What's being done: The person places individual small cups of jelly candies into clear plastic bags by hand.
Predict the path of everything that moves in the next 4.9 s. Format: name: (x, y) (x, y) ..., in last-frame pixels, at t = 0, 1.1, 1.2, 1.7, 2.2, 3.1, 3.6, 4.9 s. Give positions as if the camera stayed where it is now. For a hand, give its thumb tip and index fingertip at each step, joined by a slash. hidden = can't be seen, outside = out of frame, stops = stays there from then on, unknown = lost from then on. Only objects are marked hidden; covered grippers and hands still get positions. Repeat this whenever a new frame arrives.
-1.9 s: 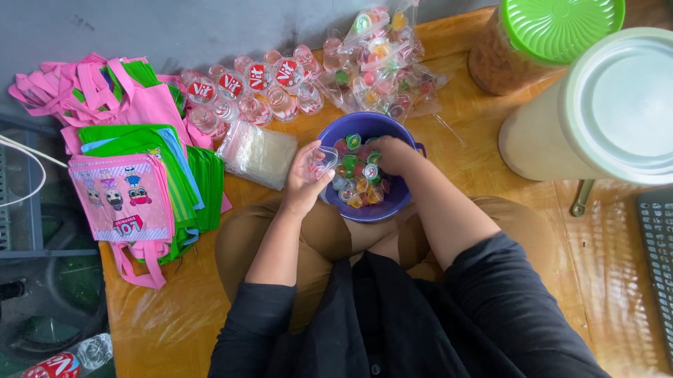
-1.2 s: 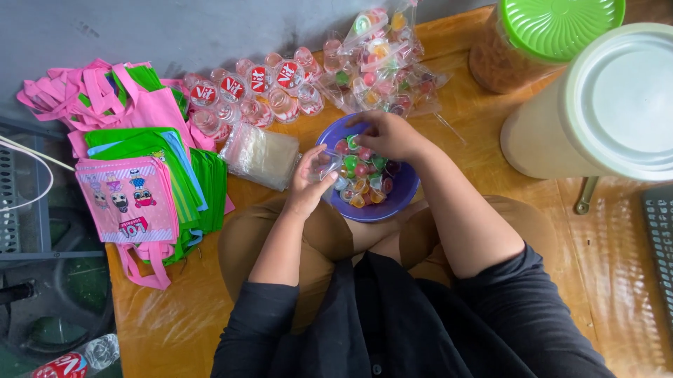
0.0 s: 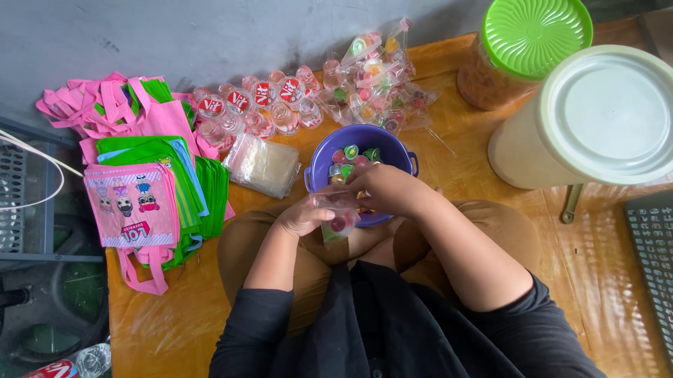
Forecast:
clear plastic zip bag: (338, 213) (356, 184) (356, 186) (348, 194) (340, 188) (411, 50) stops
left hand: (336, 218)/(350, 188) (337, 185)/(338, 180) (337, 185)/(338, 181) (343, 188)/(343, 186) (321, 174)/(327, 174) (291, 154)/(281, 153) (280, 166)/(280, 170) (267, 159)/(269, 163)
right hand: (357, 204)/(351, 204) (369, 172)/(364, 164) (371, 173)/(366, 164) (347, 187)/(350, 184) (356, 176)/(360, 176) (379, 154)/(379, 142) (366, 165)/(365, 153) (367, 175)/(368, 164)

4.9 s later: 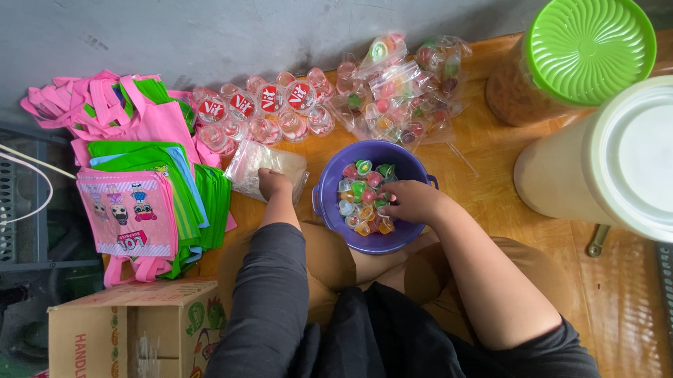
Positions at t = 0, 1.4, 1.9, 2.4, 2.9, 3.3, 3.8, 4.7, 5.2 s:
clear plastic zip bag: (263, 168) (338, 212) (346, 205) (361, 206) (359, 231) (331, 235) (331, 216) stops
left hand: (271, 171)/(273, 173) (318, 204)/(313, 199) (327, 209)/(324, 204) (331, 220)/(331, 208) (279, 219)/(345, 213) (349, 230)/(347, 203) (350, 223)/(328, 190) (346, 221)/(328, 187) (343, 217)/(328, 189)
right hand: (381, 210)/(382, 194) (354, 218)/(358, 207) (372, 197)/(379, 174) (388, 198)/(394, 192) (394, 224)/(390, 212) (353, 208)/(347, 195) (374, 212)/(374, 199) (369, 216)/(367, 208) (364, 178)/(361, 164)

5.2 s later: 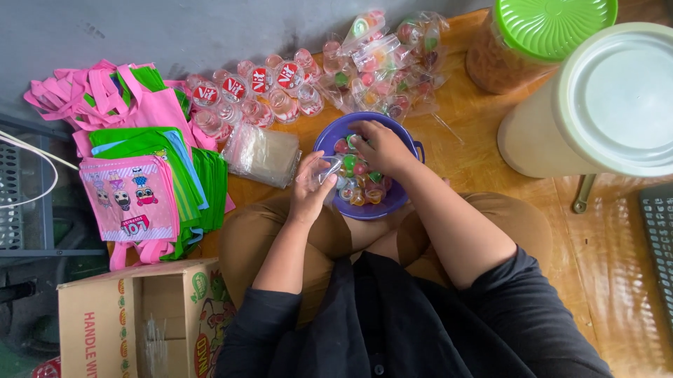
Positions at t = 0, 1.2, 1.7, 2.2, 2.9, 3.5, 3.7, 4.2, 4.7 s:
clear plastic zip bag: (325, 174) (319, 181) (323, 192) (326, 191) (337, 211) (335, 185) (337, 183) (343, 179) (350, 175)
left hand: (335, 177)/(319, 153) (329, 174)/(322, 155) (301, 168)/(313, 154) (307, 171)/(321, 156) (335, 196)/(349, 179) (353, 181)/(345, 173) (347, 177)/(345, 167) (330, 171)/(332, 166) (333, 176)/(333, 174)
right hand: (352, 140)/(350, 128) (364, 138)/(361, 129) (381, 170)/(382, 170) (381, 182)/(385, 181) (353, 211)/(340, 187) (348, 181)/(350, 174) (357, 172)/(353, 162) (363, 171)/(364, 165) (357, 179)/(360, 163)

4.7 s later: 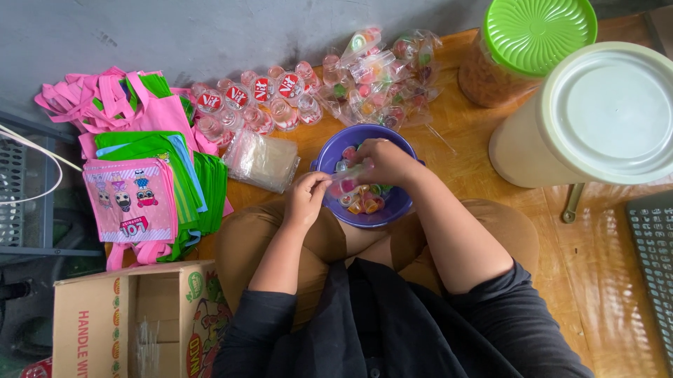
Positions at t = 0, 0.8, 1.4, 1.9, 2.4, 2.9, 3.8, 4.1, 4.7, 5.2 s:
clear plastic zip bag: (346, 182) (348, 183) (396, 58) (401, 41) stops
clear plastic zip bag: hidden hidden hidden (258, 152) (330, 145) (329, 164) (331, 157) (340, 160) (296, 172) (314, 164)
left hand: (330, 180)/(329, 179) (324, 176)/(327, 176) (290, 162)/(280, 140) (280, 149)/(277, 161) (316, 152)/(312, 136) (307, 168)/(306, 162) (314, 168)/(306, 166) (292, 169)/(305, 151) (313, 167)/(297, 145) (330, 173)/(306, 141)
right hand: (352, 183)/(355, 168) (366, 170)/(375, 166) (411, 78)/(412, 64) (376, 113)/(373, 103) (347, 138)/(354, 102) (344, 161)/(344, 146) (354, 136)/(368, 122) (363, 144)/(365, 129) (350, 165)/(349, 159) (350, 204)/(353, 201)

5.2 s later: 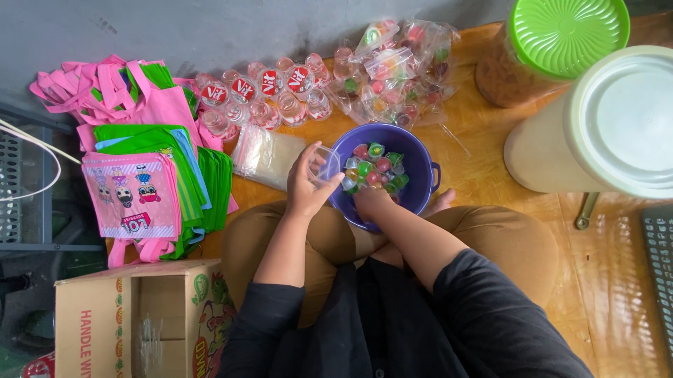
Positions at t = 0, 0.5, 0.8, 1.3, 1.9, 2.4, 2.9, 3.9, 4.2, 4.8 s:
clear plastic zip bag: (326, 168) (333, 175) (336, 172) (317, 175) (333, 178) (324, 183) (326, 182) (338, 206) (346, 228) (352, 191)
left hand: (342, 177)/(318, 143) (354, 189)/(332, 151) (352, 181)/(333, 153) (333, 175)/(309, 143) (346, 179)/(336, 154) (321, 172)/(321, 147) (332, 178)/(327, 153) (342, 212)/(353, 182) (339, 226)/(366, 202) (367, 215)/(354, 187)
right hand: (358, 205)/(361, 201) (356, 157)/(352, 153) (346, 150)/(344, 141) (375, 212)/(385, 205) (366, 141)/(363, 135) (376, 212)/(391, 211) (357, 149)/(355, 145) (337, 198)/(335, 173) (364, 218)/(356, 214) (368, 189)/(373, 182)

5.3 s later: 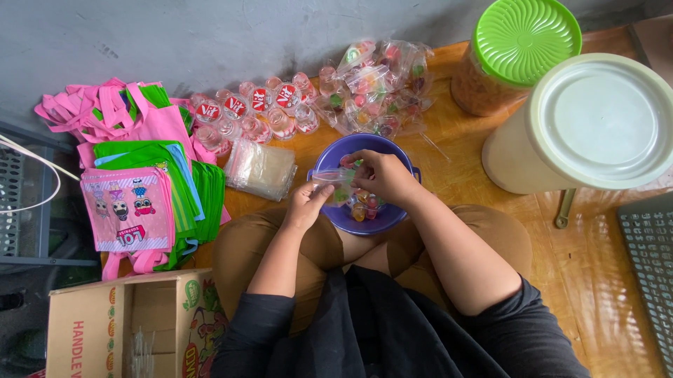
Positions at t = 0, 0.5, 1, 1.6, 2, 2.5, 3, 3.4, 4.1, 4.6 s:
clear plastic zip bag: (335, 185) (339, 187) (337, 192) (329, 188) (354, 203) (382, 70) (376, 63) stops
clear plastic zip bag: hidden hidden hidden hidden hidden hidden (258, 165) (255, 146) (320, 175) (334, 167)
left hand: (334, 185)/(335, 185) (319, 178)/(322, 177) (329, 184)/(329, 183) (309, 174)/(313, 175) (329, 188)/(334, 190) (284, 169)/(273, 158) (278, 178)/(275, 178) (261, 153)/(254, 153) (301, 180)/(301, 174) (310, 182)/(303, 168)
right hand: (353, 184)/(348, 167) (353, 184)/(356, 178) (333, 186)/(335, 184) (337, 182)/(344, 184) (361, 195)/(371, 199) (391, 123)/(393, 106) (369, 150)/(367, 143) (366, 158)/(366, 144) (346, 167)/(346, 169) (362, 154)/(368, 148)

